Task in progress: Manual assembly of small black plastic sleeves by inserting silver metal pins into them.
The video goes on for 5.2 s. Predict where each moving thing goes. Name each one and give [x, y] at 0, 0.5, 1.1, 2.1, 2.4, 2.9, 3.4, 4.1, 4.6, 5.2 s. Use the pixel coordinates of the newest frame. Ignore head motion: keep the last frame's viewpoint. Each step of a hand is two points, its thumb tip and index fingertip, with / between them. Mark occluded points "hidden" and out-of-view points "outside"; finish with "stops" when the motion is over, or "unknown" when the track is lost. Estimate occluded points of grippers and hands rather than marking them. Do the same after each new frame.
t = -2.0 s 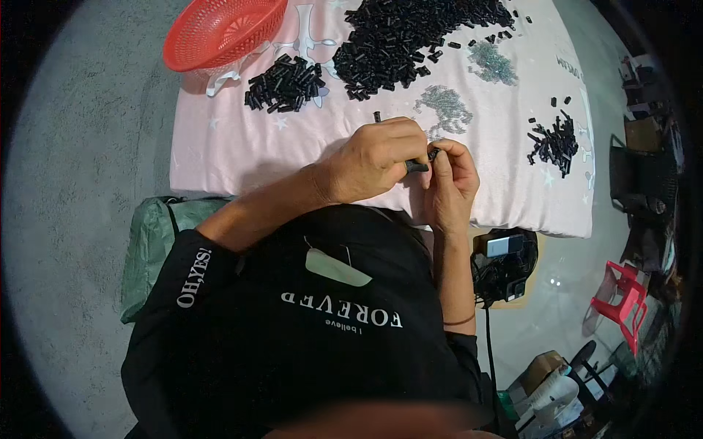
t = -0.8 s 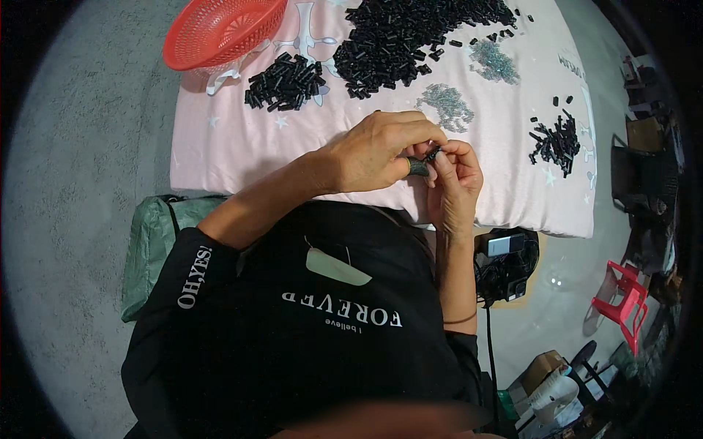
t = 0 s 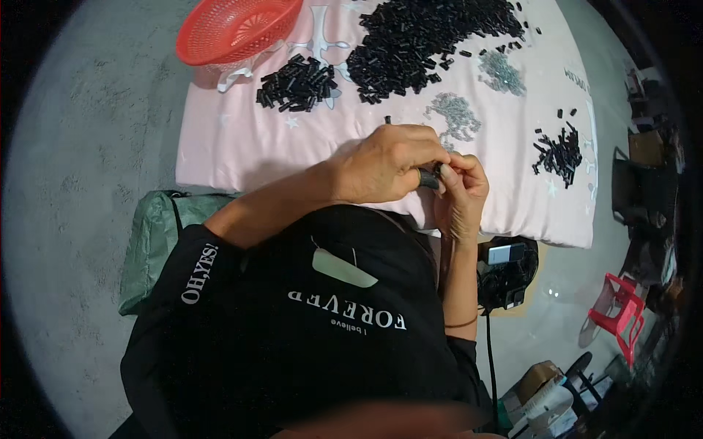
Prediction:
small black plastic sleeve: [388, 120] [388, 120] [388, 120] [419, 114] [434, 144] [446, 153] [464, 154] [455, 150] [460, 151] [453, 150]
left hand: [418, 167]/[445, 158] [412, 157]/[433, 149] [331, 85]/[343, 73] [401, 114]/[417, 107] [418, 143]/[428, 134] [400, 122]/[409, 115] [368, 118]/[390, 115] [404, 124]/[419, 121] [408, 125]/[419, 122] [417, 139]/[429, 135]
right hand: [443, 168]/[449, 158] [440, 163]/[437, 149] [455, 159]/[463, 136] [448, 156]/[453, 136] [437, 159]/[442, 141] [449, 159]/[449, 150] [466, 160]/[467, 153] [458, 157]/[460, 149] [462, 158]/[465, 148] [458, 155]/[458, 147]

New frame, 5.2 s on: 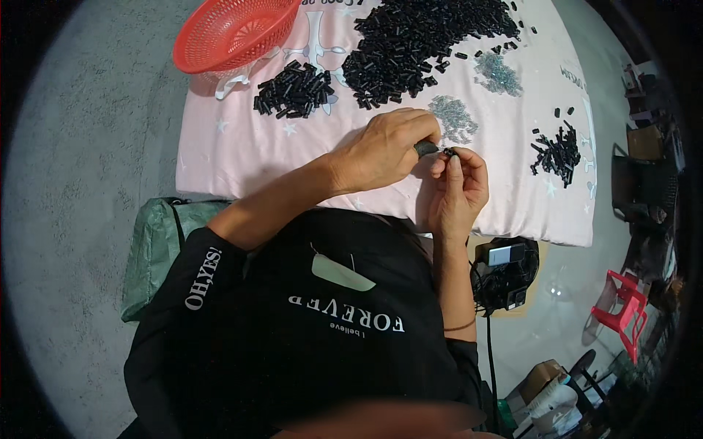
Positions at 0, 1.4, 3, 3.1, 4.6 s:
small black plastic sleeve: [449, 153] [447, 155] [442, 156] [443, 156] [437, 167]
left hand: [413, 143]/[425, 138] [391, 119]/[411, 116] [406, 156]/[431, 159] [405, 157]/[430, 160] [415, 162]/[456, 162]
right hand: [455, 158]/[454, 149] [453, 159]/[452, 149] [448, 161]/[447, 150] [448, 162]/[446, 150] [443, 166]/[450, 142]

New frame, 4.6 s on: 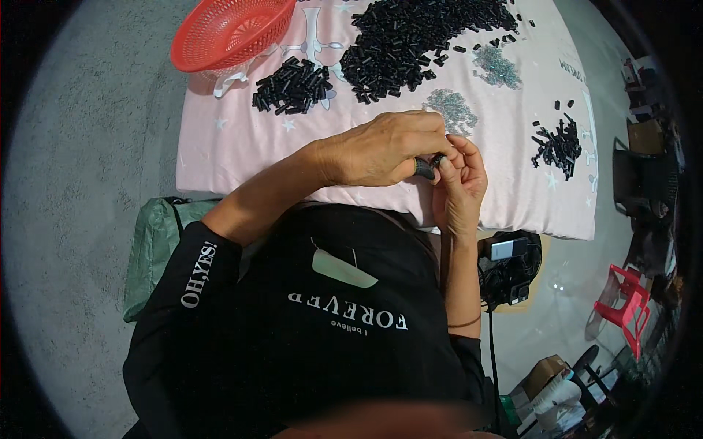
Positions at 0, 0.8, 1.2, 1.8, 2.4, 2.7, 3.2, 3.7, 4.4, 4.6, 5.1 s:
small black plastic sleeve: hidden hidden hidden hidden hidden [445, 146] [480, 160] [466, 152] [453, 156] stops
left hand: [416, 156]/[457, 154] [357, 98]/[370, 80] [321, 78]/[334, 64] [379, 86]/[398, 73] [396, 103]/[410, 96] [430, 145]/[433, 142] [416, 140]/[431, 141] [417, 138]/[426, 138] [434, 154]/[446, 146] [424, 135]/[435, 132] [394, 87]/[415, 82]

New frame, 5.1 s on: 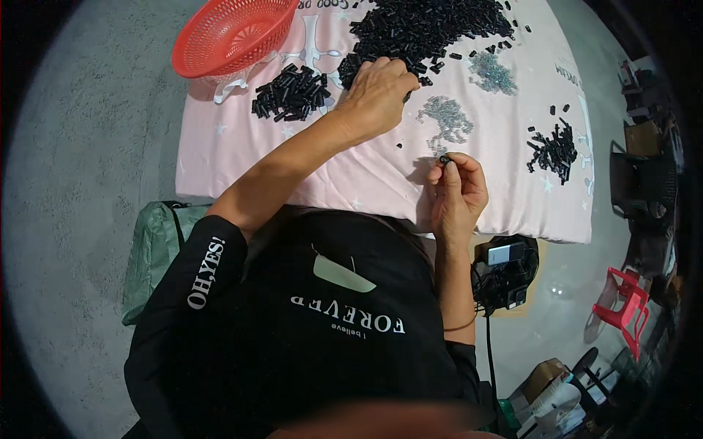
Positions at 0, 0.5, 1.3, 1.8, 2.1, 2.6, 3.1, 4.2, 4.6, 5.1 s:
small black plastic sleeve: [445, 160] [445, 158] [445, 158] [444, 163] [442, 167] [442, 170] [443, 176] [308, 76] hidden hidden
left hand: [391, 94]/[412, 90] [392, 104]/[407, 103] [426, 159]/[432, 150] [432, 168]/[433, 156] [424, 167]/[427, 161] [430, 176]/[439, 161] [426, 177]/[455, 169] [295, 92]/[306, 72] [360, 89]/[375, 81] [365, 92]/[383, 89]
right hand: [448, 165]/[448, 155] [450, 161]/[449, 153] [452, 162]/[449, 153] [448, 165]/[447, 155] [444, 168]/[443, 158] [448, 170]/[448, 157] [449, 173]/[458, 156] [446, 165]/[444, 150] [424, 160]/[422, 150] [425, 160]/[421, 152]

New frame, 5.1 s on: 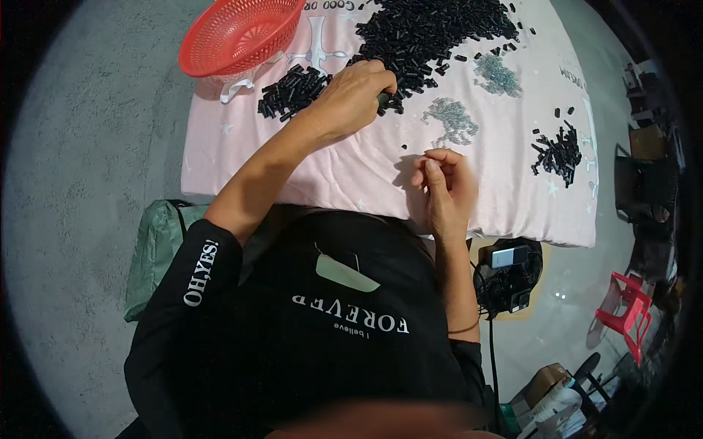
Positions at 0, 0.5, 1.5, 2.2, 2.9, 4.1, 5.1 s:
small black plastic sleeve: hidden [422, 148] [427, 156] [443, 155] [461, 156] [457, 157] [447, 158]
left hand: [371, 94]/[389, 91] [413, 152]/[420, 144] [310, 135]/[327, 126] [382, 110]/[402, 102] [408, 122]/[425, 119] [411, 137]/[432, 135] [426, 152]/[435, 145]
right hand: [430, 162]/[425, 153] [417, 165]/[426, 150] [429, 163]/[429, 155] [447, 161]/[445, 151] [467, 163]/[468, 153] [463, 159]/[459, 153] [452, 161]/[452, 151]

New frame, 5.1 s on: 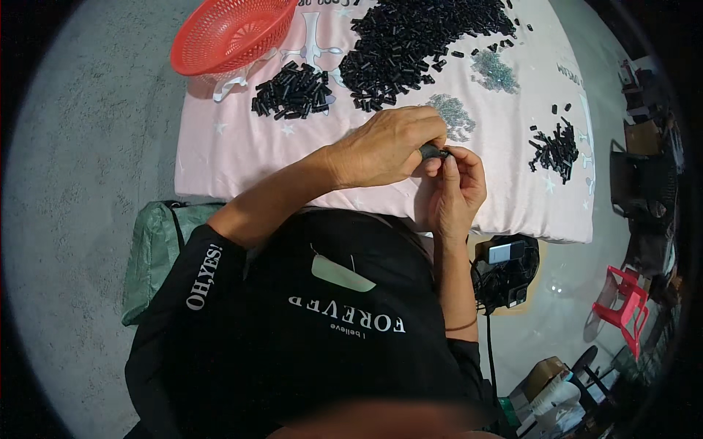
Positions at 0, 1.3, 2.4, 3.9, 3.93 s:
left hand: [423, 149]/[432, 142] [415, 143]/[433, 137] [416, 155]/[428, 151] [432, 173]/[451, 158] [432, 173]/[450, 159]

